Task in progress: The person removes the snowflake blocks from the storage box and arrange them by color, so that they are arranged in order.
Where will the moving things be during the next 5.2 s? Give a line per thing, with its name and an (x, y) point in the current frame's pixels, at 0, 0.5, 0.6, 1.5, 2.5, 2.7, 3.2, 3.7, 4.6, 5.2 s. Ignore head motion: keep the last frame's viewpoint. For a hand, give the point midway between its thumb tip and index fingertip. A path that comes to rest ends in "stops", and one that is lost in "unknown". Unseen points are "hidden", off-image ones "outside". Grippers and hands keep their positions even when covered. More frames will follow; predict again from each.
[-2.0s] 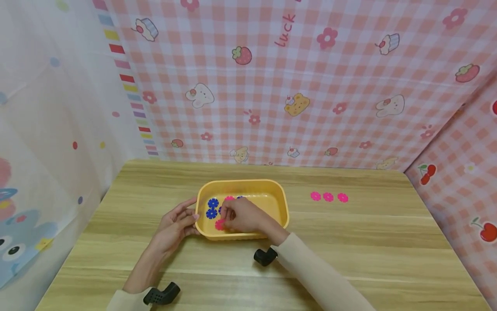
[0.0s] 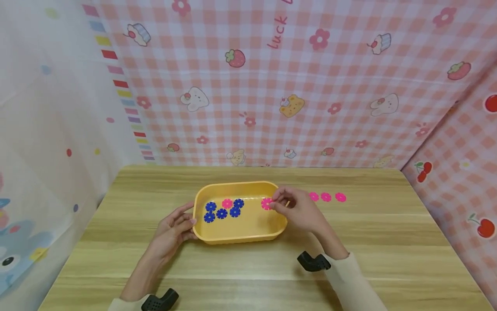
pink snowflake block: (266, 204) (288, 196) (292, 195) (326, 191) (351, 195) (353, 197) stops
right hand: (270, 202) (289, 194) (292, 193) (326, 189) (349, 192) (351, 194) (352, 196) (352, 191) (330, 185) (310, 182)

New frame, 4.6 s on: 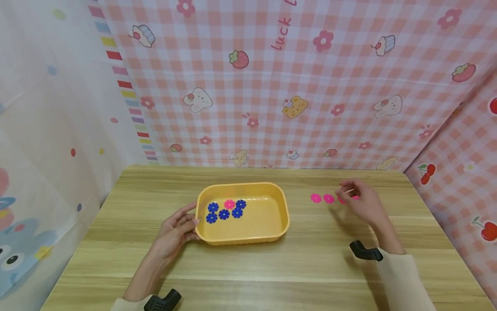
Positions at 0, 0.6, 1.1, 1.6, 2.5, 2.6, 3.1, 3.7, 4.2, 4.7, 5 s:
pink snowflake block: (229, 204) (229, 204) (229, 204) (229, 204) (229, 204) (229, 204) (229, 204) (227, 211) stops
right hand: (333, 186) (312, 184) (292, 185) (270, 186) (237, 192) (235, 194) (230, 200) (227, 206) (226, 210) stops

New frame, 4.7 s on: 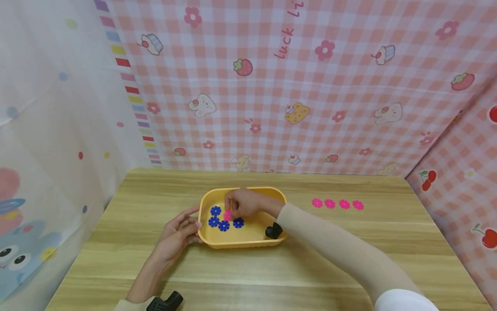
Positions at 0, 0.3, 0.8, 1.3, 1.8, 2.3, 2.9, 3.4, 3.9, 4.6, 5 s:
pink snowflake block: (228, 216) (229, 218) (233, 209) (251, 204) (268, 200) (291, 197) (317, 194) (338, 193) (356, 196) (371, 205) (371, 206)
right hand: (229, 213) (231, 213) (237, 205) (254, 201) (270, 197) (291, 195) (316, 192) (337, 192) (354, 194) (368, 201) (369, 203)

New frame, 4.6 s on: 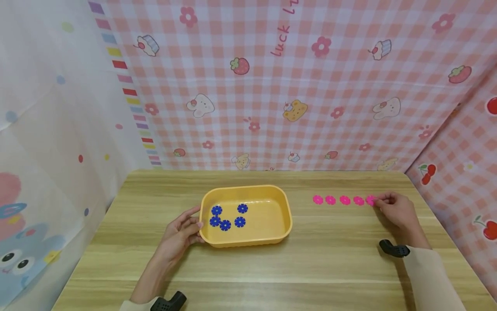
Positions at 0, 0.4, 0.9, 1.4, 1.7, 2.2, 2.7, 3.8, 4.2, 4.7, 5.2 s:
right hand: (368, 197) (369, 199) (367, 194) (356, 186) (346, 186) (331, 186) (312, 186) (260, 198) (245, 208) (238, 216) (240, 220)

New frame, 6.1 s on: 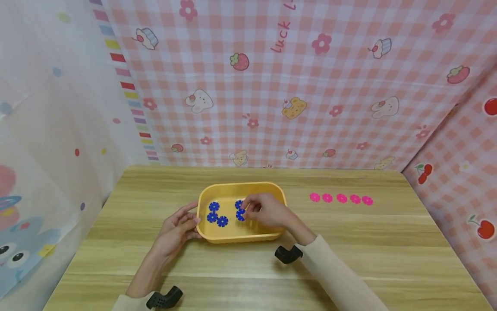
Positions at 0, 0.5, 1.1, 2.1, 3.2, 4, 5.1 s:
blue snowflake block: (241, 215) (256, 208) (281, 200) (315, 208) stops
right hand: (245, 211) (258, 205) (282, 198) (314, 205) (315, 197) (291, 190) (244, 202)

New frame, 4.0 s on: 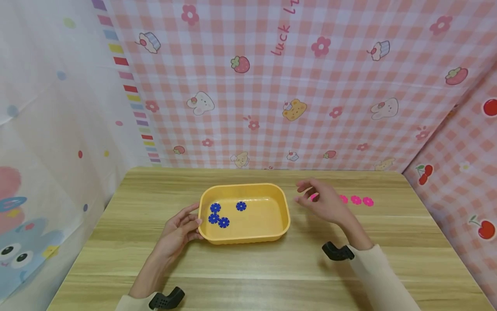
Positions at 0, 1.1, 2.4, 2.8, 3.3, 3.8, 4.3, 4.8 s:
blue snowflake block: (241, 206) (241, 206) (236, 219) (237, 219) (239, 215) (248, 210) (263, 205) (277, 201)
right hand: (292, 191) (245, 203) (237, 217) (238, 215) (243, 211) (251, 206) (265, 202) (278, 198)

